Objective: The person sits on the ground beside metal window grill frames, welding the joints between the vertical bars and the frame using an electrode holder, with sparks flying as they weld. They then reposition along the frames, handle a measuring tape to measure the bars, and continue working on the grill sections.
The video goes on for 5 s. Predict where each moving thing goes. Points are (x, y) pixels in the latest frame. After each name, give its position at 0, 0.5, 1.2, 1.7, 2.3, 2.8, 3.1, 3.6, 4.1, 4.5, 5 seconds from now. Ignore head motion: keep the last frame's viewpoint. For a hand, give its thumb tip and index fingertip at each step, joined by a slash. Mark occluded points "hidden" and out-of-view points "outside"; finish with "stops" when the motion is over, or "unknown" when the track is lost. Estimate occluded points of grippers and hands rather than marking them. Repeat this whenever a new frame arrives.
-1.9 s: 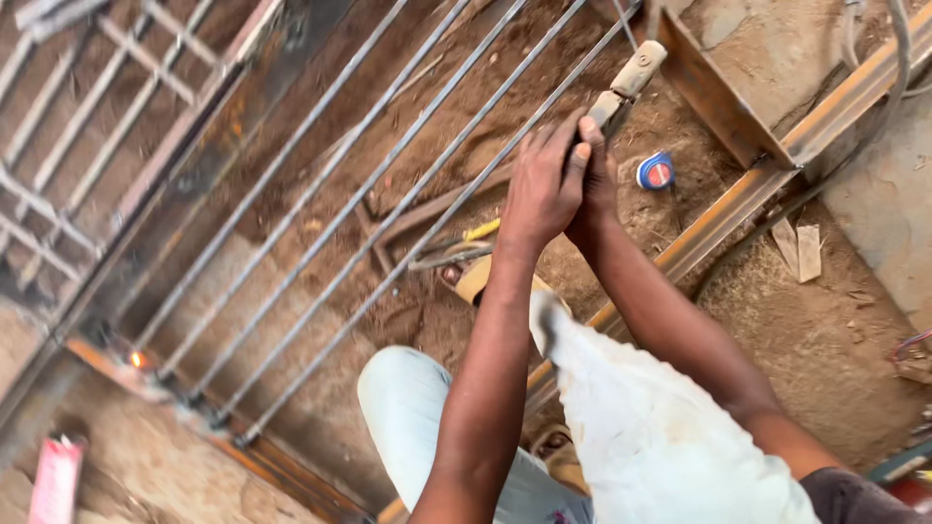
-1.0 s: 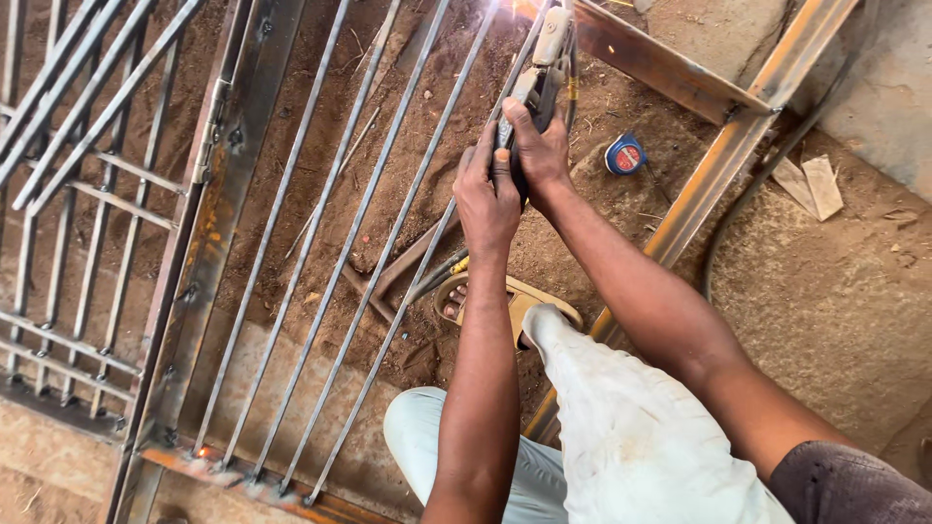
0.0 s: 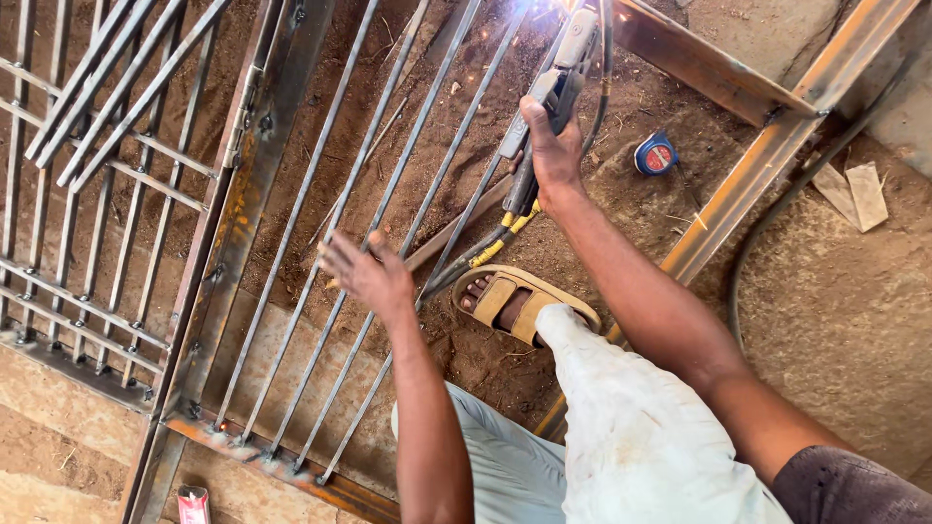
welding electrode holder: (553, 95) (558, 87) (555, 83) (550, 77) (555, 72) (551, 73) (554, 69) (550, 69) (517, 37) (507, 25) (500, 17)
left hand: (376, 231)/(331, 232) (387, 260)/(344, 254) (391, 251)/(341, 251) (398, 245)/(338, 248) (397, 242)/(340, 245) stops
right hand: (525, 99)/(536, 100) (536, 79)/(546, 86) (530, 79)/(538, 93) (526, 74)/(533, 90) (527, 72)/(535, 93) (523, 69)/(531, 90) (526, 67)/(532, 91) (520, 65)/(531, 83) (483, 26)/(508, 47) (470, 12)/(494, 37) (466, 1)/(494, 24)

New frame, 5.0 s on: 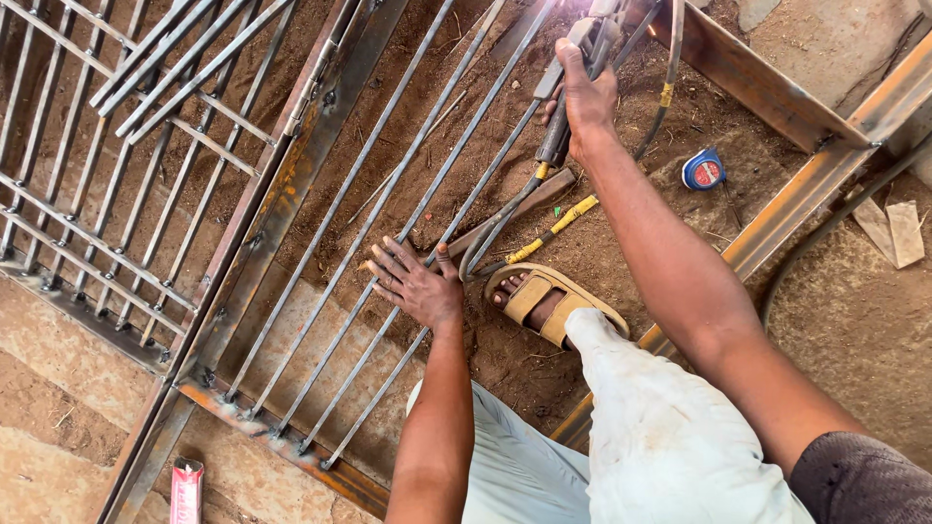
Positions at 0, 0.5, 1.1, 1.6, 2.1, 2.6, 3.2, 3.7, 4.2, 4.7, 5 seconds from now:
welding electrode holder: (581, 47) (580, 51) (580, 52) (580, 53) (577, 55) (565, 75) (575, 78) (593, 67) (564, 48) (561, 42) (561, 40)
left hand: (440, 242)/(384, 239) (441, 241)/(385, 238) (443, 242)/(387, 239) (444, 243)/(388, 239) (442, 243)/(386, 240) (433, 251)/(374, 248) (440, 255)/(383, 251) (448, 253)/(388, 250) (451, 257)/(392, 254) stops
right hand: (555, 28)/(571, 52) (554, 32)/(568, 54) (553, 36)/(568, 56) (553, 36)/(571, 54) (548, 41)/(567, 62) (536, 62)/(557, 72) (544, 69)/(561, 81) (564, 64)/(581, 68) (536, 34)/(560, 45) stops

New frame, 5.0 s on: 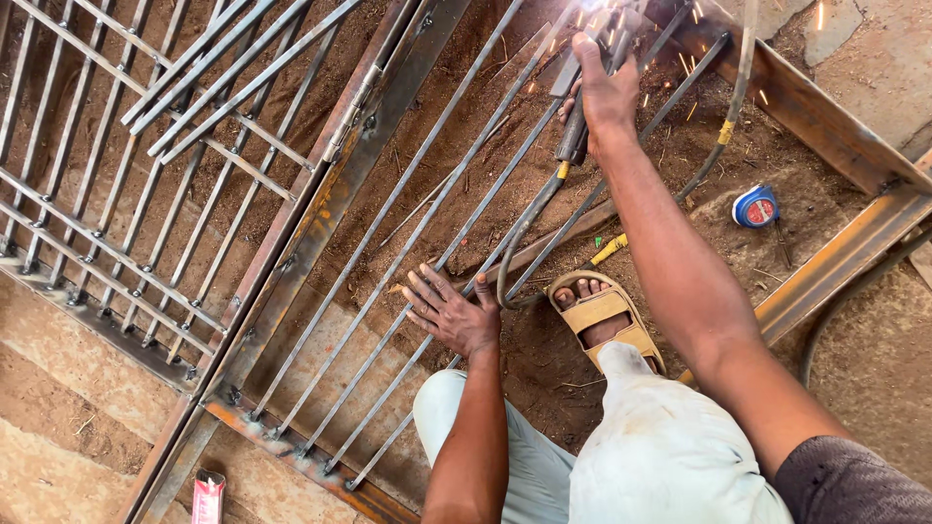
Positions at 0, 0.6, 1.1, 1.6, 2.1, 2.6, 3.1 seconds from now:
welding electrode holder: (600, 49) (599, 52) (595, 57) (595, 76) (594, 93) (598, 80) (602, 82)
left hand: (478, 271)/(421, 266) (481, 272)/(424, 267) (481, 272)/(424, 266) (489, 288)/(432, 282) (493, 297)/(433, 291) (488, 287)/(431, 281) (491, 289)/(434, 283)
right hand: (578, 37)/(597, 50) (579, 36)/(598, 53) (576, 40)/(590, 60) (584, 55)/(587, 82) (583, 65)/(582, 99) (577, 51)/(577, 80) (587, 50)/(586, 85)

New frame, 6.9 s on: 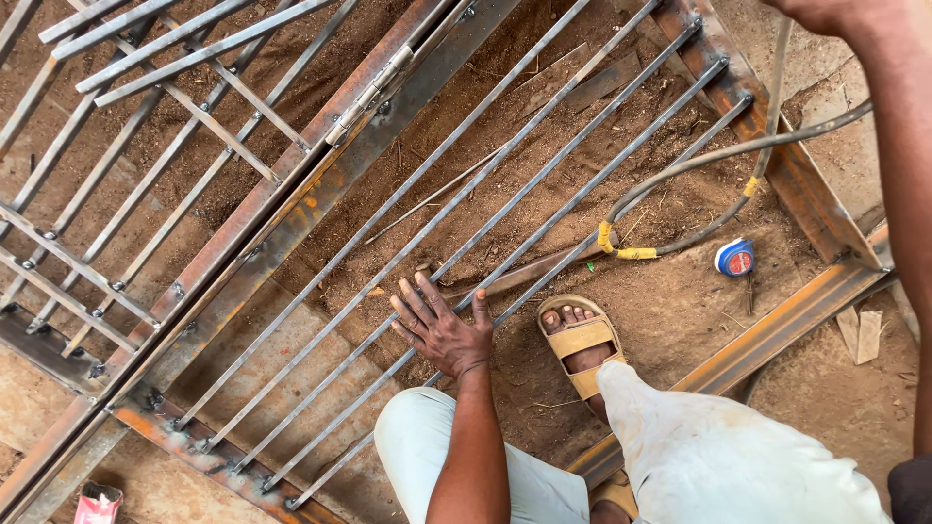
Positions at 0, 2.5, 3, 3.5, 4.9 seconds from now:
long welding electrode rod: (444, 186) (444, 186) (444, 186) (444, 186) (412, 207)
left hand: (478, 288)/(415, 275) (484, 289)/(420, 274) (485, 288)/(421, 274) (486, 288)/(422, 274) (421, 206)/(420, 216)

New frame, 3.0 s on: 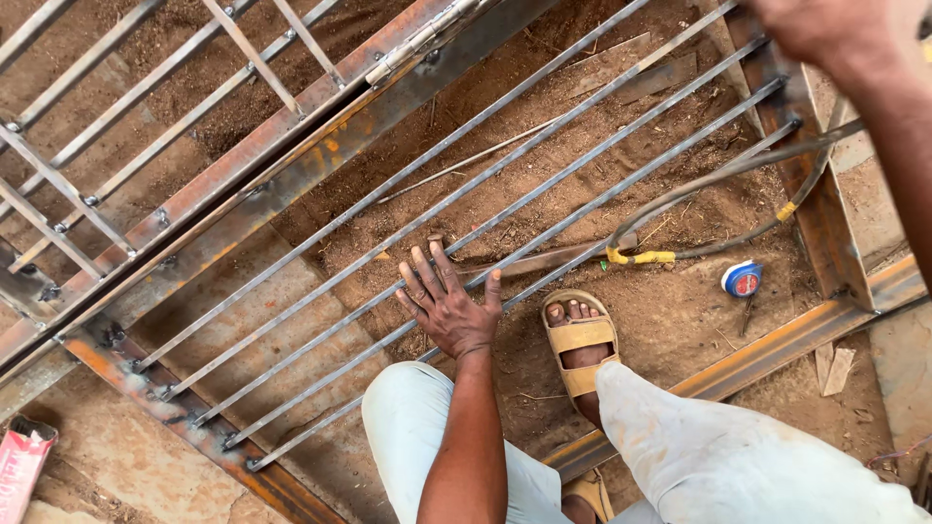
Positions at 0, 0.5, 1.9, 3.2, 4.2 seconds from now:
welding electrode holder: hidden hidden (694, 215) (694, 204) (707, 256)
long welding electrode rod: (472, 157) (472, 157) (433, 174) (583, 220) (532, 251)
left hand: (495, 270)/(431, 245) (497, 271)/(433, 245) (441, 174)/(439, 185) (531, 277)/(535, 255) (528, 271)/(555, 252)

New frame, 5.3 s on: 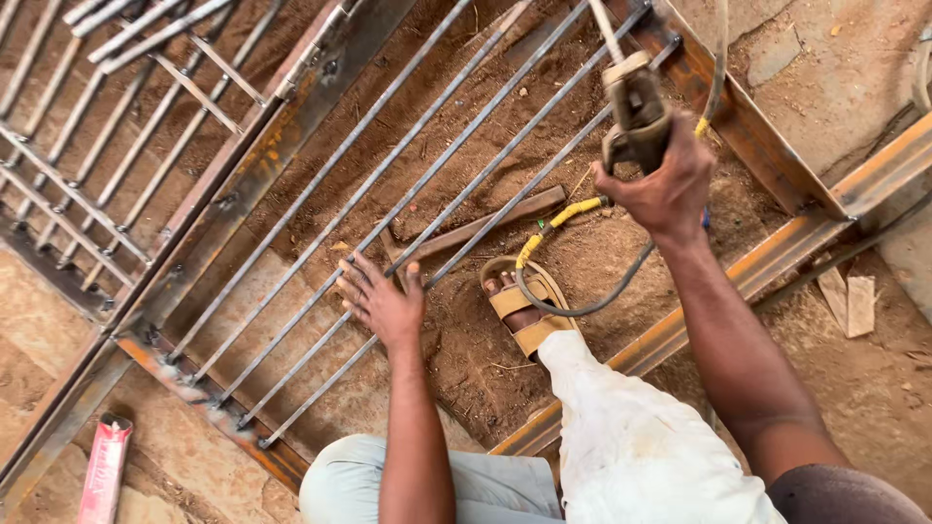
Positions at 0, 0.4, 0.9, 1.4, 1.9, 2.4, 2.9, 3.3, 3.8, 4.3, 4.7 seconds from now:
welding electrode holder: (638, 116) (628, 106) (647, 112) (660, 113) (634, 119) (680, 114) (582, 190) (572, 199) (578, 199) stops
long welding electrode rod: (603, 20) (601, 19) (623, 16) (639, 6) (606, 19) (649, 4) (402, 183) (379, 197) (371, 194) (377, 204) (392, 210)
left hand: (417, 260)/(352, 250) (412, 268)/(348, 252) (407, 265)/(345, 250) (412, 262)/(347, 251) (400, 257)/(348, 248) (397, 240)/(350, 231) (454, 158)/(472, 153) (440, 166)/(455, 175) (431, 175)/(442, 170) (429, 174)/(446, 174) (439, 178)/(453, 194)
right hand: (603, 153)/(655, 121) (587, 144)/(635, 109) (600, 149)/(649, 109) (603, 140)/(650, 110) (584, 158)/(627, 125) (632, 152)/(679, 102) (567, 238)/(584, 178) (568, 239)/(562, 211) (577, 238)/(562, 210) (577, 236)/(569, 212) (578, 229)/(580, 199)

